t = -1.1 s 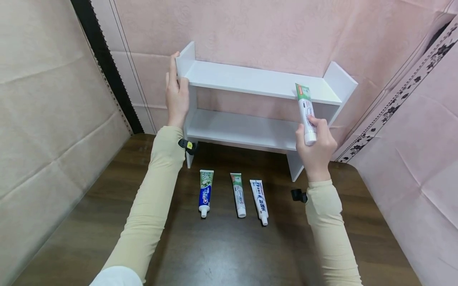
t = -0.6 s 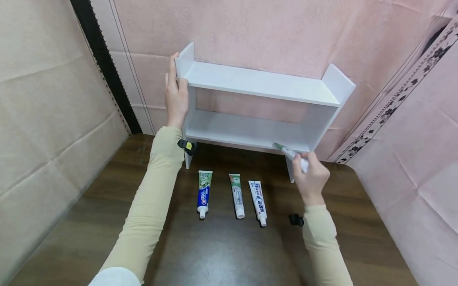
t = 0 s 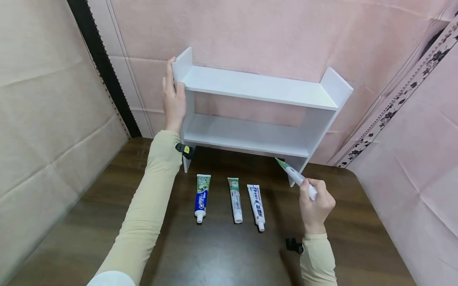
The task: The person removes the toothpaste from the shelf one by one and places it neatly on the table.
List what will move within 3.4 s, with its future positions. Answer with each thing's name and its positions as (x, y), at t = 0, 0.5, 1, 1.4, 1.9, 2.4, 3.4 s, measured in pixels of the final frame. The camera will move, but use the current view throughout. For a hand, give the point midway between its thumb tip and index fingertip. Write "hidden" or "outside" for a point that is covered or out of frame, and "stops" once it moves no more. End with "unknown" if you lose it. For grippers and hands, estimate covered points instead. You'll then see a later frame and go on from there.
white and green toothpaste tube: (297, 177) (296, 188) (292, 193) (290, 194) (285, 207) stops
right hand: (307, 182) (303, 185) (296, 191) (294, 194) (283, 211) stops

